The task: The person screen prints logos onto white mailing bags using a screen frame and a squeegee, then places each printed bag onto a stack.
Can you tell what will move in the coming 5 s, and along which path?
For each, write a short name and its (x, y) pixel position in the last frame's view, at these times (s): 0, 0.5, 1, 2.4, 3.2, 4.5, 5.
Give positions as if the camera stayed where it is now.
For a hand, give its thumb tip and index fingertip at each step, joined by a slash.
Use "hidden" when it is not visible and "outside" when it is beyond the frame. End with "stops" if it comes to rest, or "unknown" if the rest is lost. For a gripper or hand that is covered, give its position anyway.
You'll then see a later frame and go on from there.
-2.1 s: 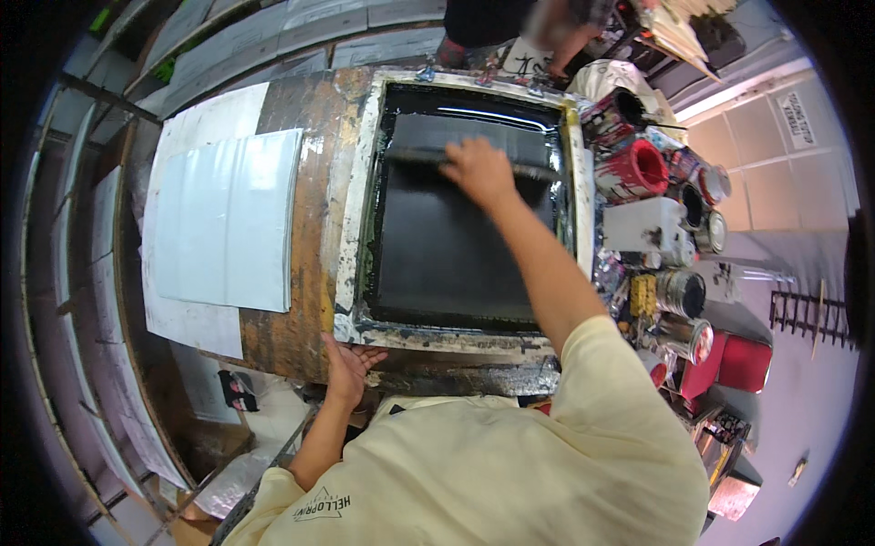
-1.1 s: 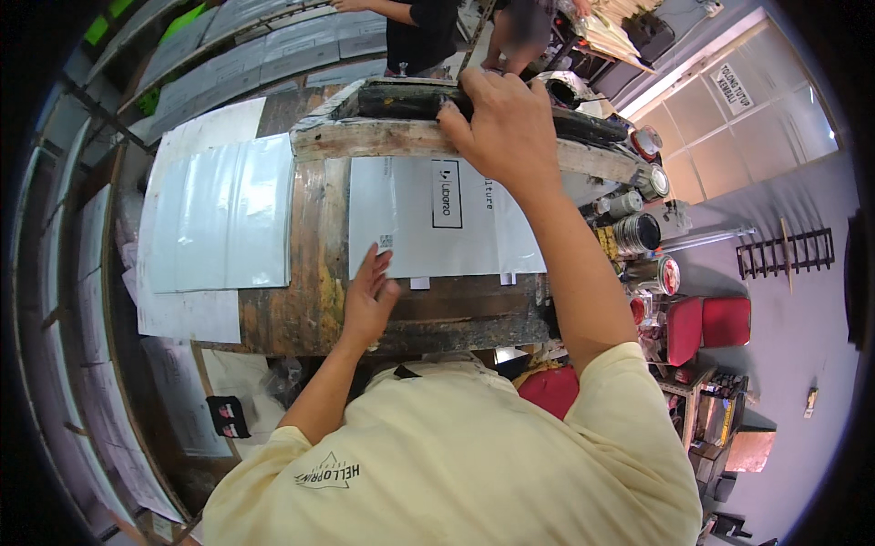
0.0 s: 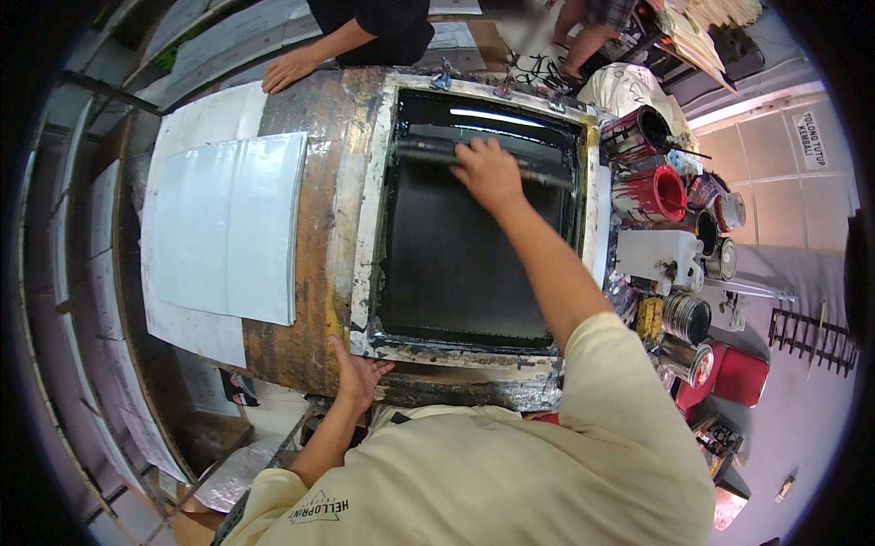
black squeegee: (485, 165) (486, 190) (537, 315) (565, 216) (486, 336) (485, 171) (511, 329)
wooden screen printing frame: (479, 225) (480, 232) (517, 297) (495, 236) (478, 264) (476, 228) (501, 290)
white mailing bag: (435, 527) (435, 527) (435, 527) (328, 247) (221, 126) stops
left hand: (330, 338)/(373, 334) (326, 345)/(369, 337) (276, 368)/(361, 321) (227, 277)/(207, 253) (305, 348)/(369, 332) (322, 348)/(353, 335) (269, 354)/(342, 321)
right hand: (454, 175)/(459, 157) (455, 198)/(463, 181) (470, 321)/(505, 298) (527, 215)/(583, 178) (462, 344)/(469, 319) (458, 176)/(467, 160) (464, 331)/(491, 313)

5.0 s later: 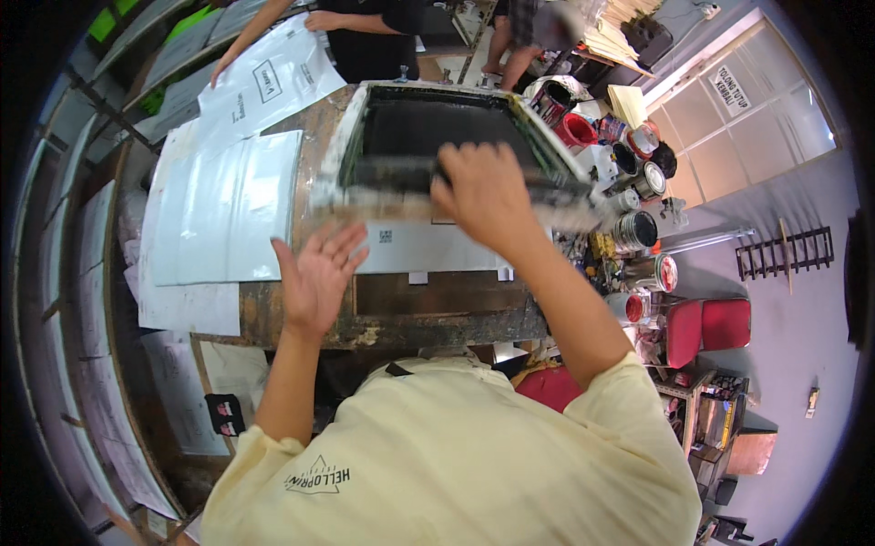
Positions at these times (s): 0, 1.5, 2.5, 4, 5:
black squeegee: (468, 177) (483, 58) (455, 260) (477, 153) (473, 36)
wooden screen printing frame: (454, 147) (460, 81) (440, 177) (453, 141) (454, 65)
white mailing bag: (435, 246) (404, 200) (241, 187) (241, 187) hidden
left hand: (280, 239)/(341, 220) (300, 252)/(283, 232) (320, 268)/(363, 272) (309, 229)/(356, 205) (406, 272)/(380, 243)
right hand: (435, 185)/(452, 168) (444, 62)/(467, 54) (434, 270)/(439, 254) (436, 171)/(457, 151) (442, 30)/(463, 18)

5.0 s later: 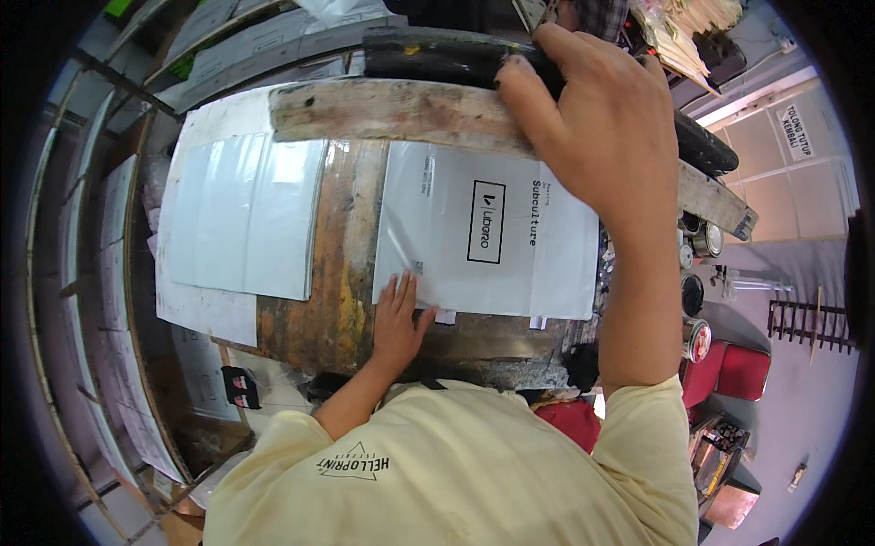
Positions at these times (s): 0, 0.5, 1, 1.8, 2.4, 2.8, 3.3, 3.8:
black squeegee: (561, 82) (562, 114) (562, 116) (572, 93) (546, 118) (547, 111) (552, 124) (490, 298)
wooden screen printing frame: (526, 126) (524, 148) (527, 154) (533, 131) (486, 150) (473, 139) (491, 148) (486, 219)
white mailing bag: (488, 229) (496, 212) (492, 221) (453, 228) (321, 253) (313, 253) (244, 55) (244, 55)
left hand: (434, 310)/(410, 275) (397, 268)/(383, 257) (386, 273)/(381, 275) (306, 239)/(308, 244) (208, 198)/(207, 210) (195, 216)/(193, 224) (276, 233)/(270, 225) (335, 304)/(394, 306)
right hand: (514, 69)/(547, 45) (513, 112)/(547, 91) (516, 104)/(549, 83) (515, 82)/(551, 65) (537, 124)/(564, 107) (562, 120)/(573, 85) (538, 127)/(565, 98) (469, 302)/(476, 281)

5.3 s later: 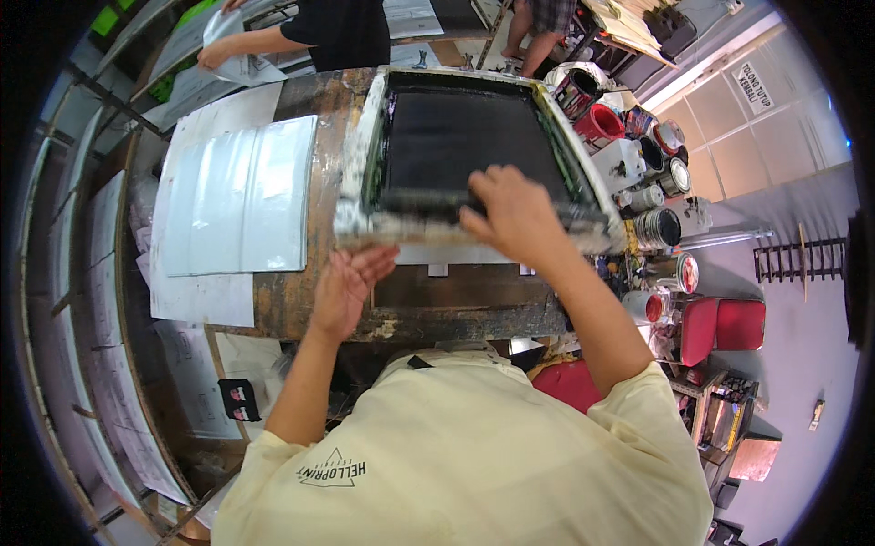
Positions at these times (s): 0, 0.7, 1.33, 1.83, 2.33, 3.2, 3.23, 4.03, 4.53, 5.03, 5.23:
black squeegee: (489, 210) (503, 62) (497, 34) (505, 61) (472, 261) (464, 143) (465, 152) (499, 83) (494, 19) (484, 41) (499, 56)
wooden screen printing frame: (472, 153) (479, 89) (457, 58) (477, 89) (462, 167) (461, 175) (461, 175) (472, 101) (471, 43) (453, 67) (472, 76)
white mailing bag: (458, 255) (467, 213) (388, 208) (272, 199) (272, 199) (272, 199) (272, 199) (272, 199) (272, 199) hidden hidden
white mailing bag: hidden hidden (504, 125) (504, 125) hidden hidden hidden (466, 206) (466, 182) (327, 225) (289, 223)
left hand: (331, 249)/(371, 238) (383, 244)/(379, 238) (258, 207)/(270, 194) (298, 166)/(280, 143) (336, 261)/(381, 269) (331, 280)/(367, 285) (331, 279)/(368, 284) (381, 253)/(375, 245) (368, 226)/(366, 224) (225, 198)/(231, 194) (206, 171)/(212, 159)
right hand: (465, 209)/(480, 186) (471, 56)/(497, 47) (484, 33)/(505, 26) (492, 65)/(513, 34) (449, 277)/(453, 259) (441, 146)/(448, 135) (442, 158)/(449, 146) (471, 86)/(497, 71) (475, 17)/(498, 9) (479, 47)/(502, 38) (493, 62)/(511, 48)

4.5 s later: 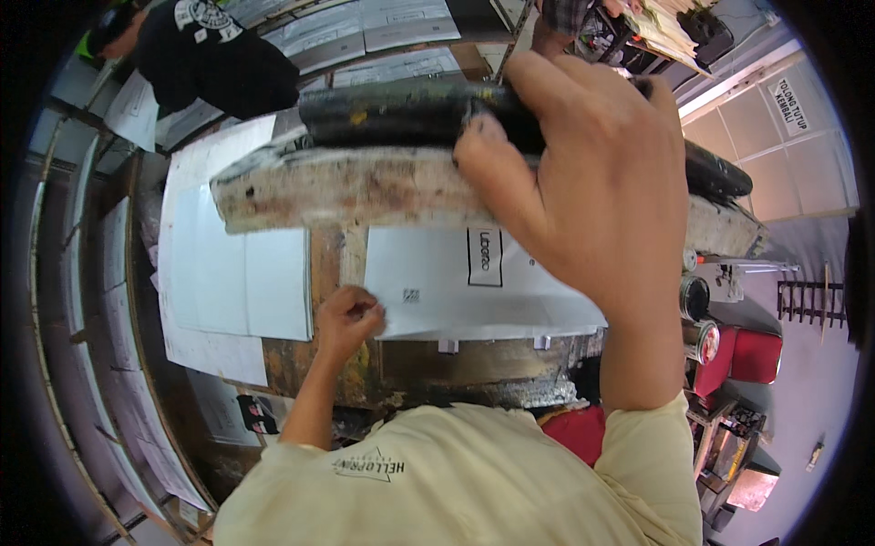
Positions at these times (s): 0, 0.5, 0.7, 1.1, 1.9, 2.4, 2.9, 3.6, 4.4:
black squeegee: (526, 126) (507, 164) (528, 187) (499, 204) (525, 199) (558, 210) (532, 216) (483, 340) (479, 138)
wooden screen printing frame: (485, 177) (458, 203) (486, 213) (464, 236) (467, 217) (483, 212) (493, 226) (476, 241) (472, 236)
white mailing bag: (479, 280) (332, 284) (293, 276) (257, 320) (263, 307) (257, 283) (194, 292) stops
left hand: (373, 308)/(371, 305) (223, 253)/(229, 248) (201, 222)/(206, 208) (312, 316)/(302, 308) (258, 370)/(255, 370) (193, 360)/(196, 357) (255, 351)/(263, 338) (341, 338)/(394, 334) (342, 361)/(380, 351)
right hand: (493, 128)/(534, 98) (498, 182)/(536, 155) (519, 203)/(549, 168) (510, 227)/(536, 169) (522, 206)/(544, 156) (532, 210)/(557, 155) (516, 220)/(545, 156) (457, 355)/(461, 333) (448, 141)/(455, 128)

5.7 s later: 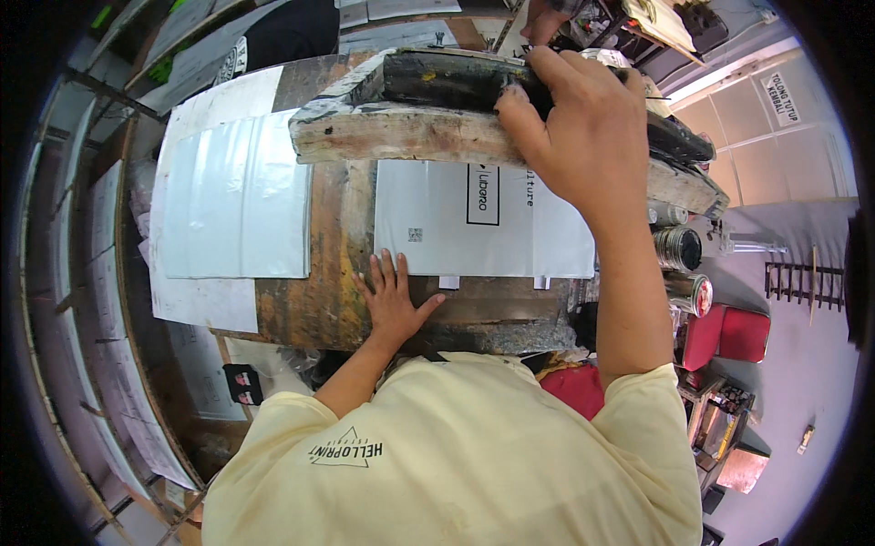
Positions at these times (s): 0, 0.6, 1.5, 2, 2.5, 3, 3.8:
black squeegee: (547, 102) (557, 54) (538, 52) (502, 262) (478, 156) (480, 138) (544, 106)
wooden screen printing frame: (506, 130) (509, 88) (481, 84) (486, 177) (476, 176) (473, 181) (507, 129)
white mailing bag: (481, 218) (459, 199) (246, 216) (242, 195) stops
left hand: (440, 298)/(398, 256) (347, 249)/(336, 227) (185, 146)/(174, 129) (316, 277)/(382, 270) (340, 285)/(376, 292) (335, 292)/(378, 291) (438, 298)/(396, 257)
right hand: (503, 92)/(538, 77) (523, 46)/(553, 39) (535, 52)/(553, 22) (477, 273)/(486, 251) (454, 167)/(457, 148) (456, 138)/(464, 126) (500, 96)/(534, 83)

